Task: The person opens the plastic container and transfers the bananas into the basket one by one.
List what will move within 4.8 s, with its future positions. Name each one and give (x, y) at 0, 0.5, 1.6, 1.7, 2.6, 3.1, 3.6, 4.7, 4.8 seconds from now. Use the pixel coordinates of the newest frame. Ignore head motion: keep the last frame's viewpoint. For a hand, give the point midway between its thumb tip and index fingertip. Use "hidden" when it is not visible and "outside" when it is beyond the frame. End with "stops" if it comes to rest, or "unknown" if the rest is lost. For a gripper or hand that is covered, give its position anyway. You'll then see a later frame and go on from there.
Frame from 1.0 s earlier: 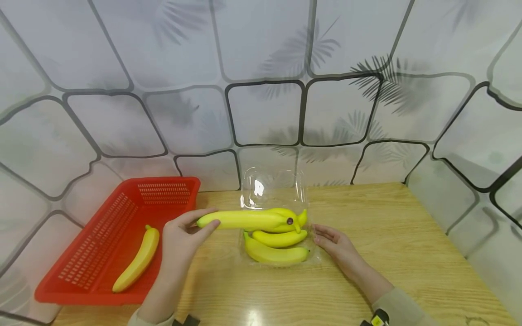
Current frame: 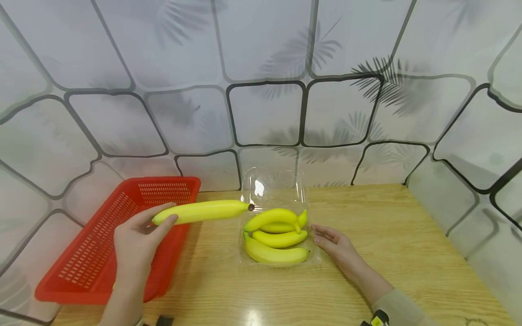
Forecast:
yellow banana: (202, 211) (181, 211) (151, 221) (149, 222) (141, 238) (140, 241) (112, 258) stops
left hand: (174, 208) (151, 209) (117, 226) (116, 228) (110, 238) (112, 240) (115, 235) (150, 220) (154, 219)

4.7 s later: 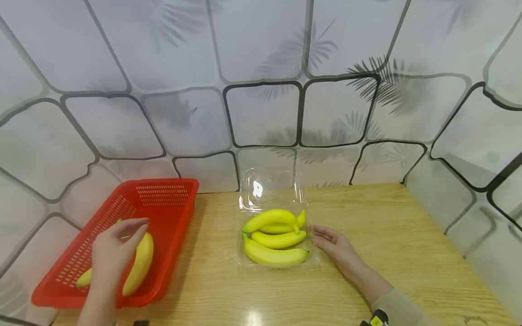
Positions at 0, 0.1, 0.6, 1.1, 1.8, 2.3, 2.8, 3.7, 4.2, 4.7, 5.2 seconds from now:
left hand: (147, 223) (152, 221) (171, 214) (188, 216) (211, 219) (222, 220) (229, 220) (240, 221) (249, 221) (255, 219) (258, 214)

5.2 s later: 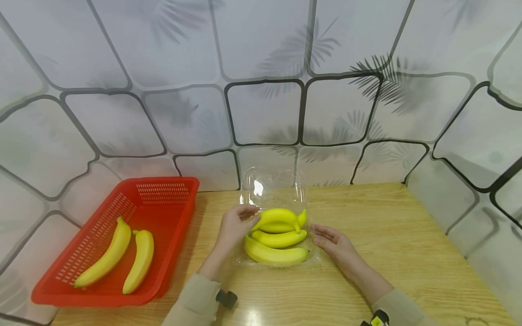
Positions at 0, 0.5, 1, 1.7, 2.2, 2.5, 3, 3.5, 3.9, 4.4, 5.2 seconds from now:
yellow banana: (274, 215) (274, 215) (274, 215) (275, 216) (274, 217) (275, 217) (275, 217) (274, 217) (274, 215) (272, 210) (265, 205)

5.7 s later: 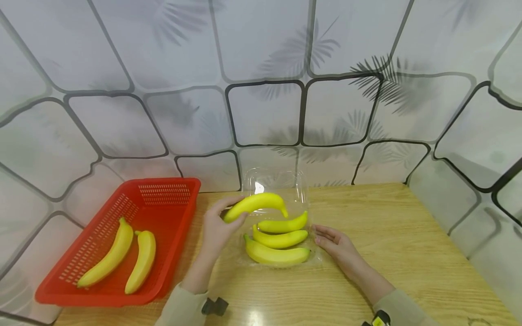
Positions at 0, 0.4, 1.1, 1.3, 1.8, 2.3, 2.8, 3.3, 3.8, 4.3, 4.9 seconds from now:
yellow banana: (258, 201) (249, 198) (231, 196) (222, 198) (200, 202) (179, 206) (158, 215) (147, 223) (142, 230) (144, 238) (147, 246)
left hand: (244, 205) (236, 203) (218, 203) (210, 203) (188, 207) (166, 214) (146, 223) (134, 230) (130, 236) (137, 239) (139, 239)

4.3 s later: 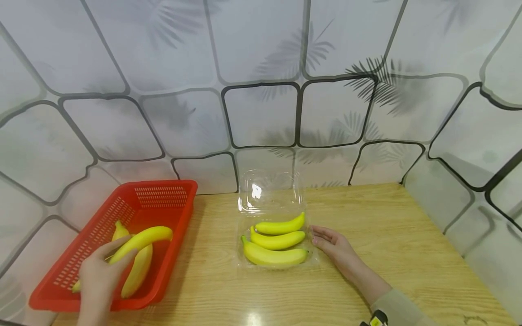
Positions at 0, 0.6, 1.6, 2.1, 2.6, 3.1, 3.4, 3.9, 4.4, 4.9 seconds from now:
yellow banana: (140, 240) (142, 248) (116, 290) stops
left hand: (133, 242) (135, 241) (144, 228) (168, 220) (186, 218) (200, 216) (208, 216) (220, 218) (232, 222) (242, 222)

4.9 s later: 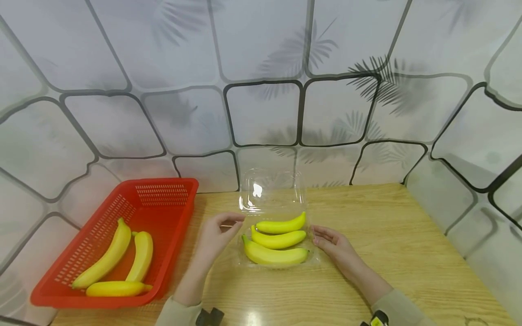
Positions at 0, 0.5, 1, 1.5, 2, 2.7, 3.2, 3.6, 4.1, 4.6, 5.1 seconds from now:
left hand: (243, 221) (251, 223) (256, 223) (259, 221) (260, 219) (265, 218) (264, 221) (265, 224) (266, 227) stops

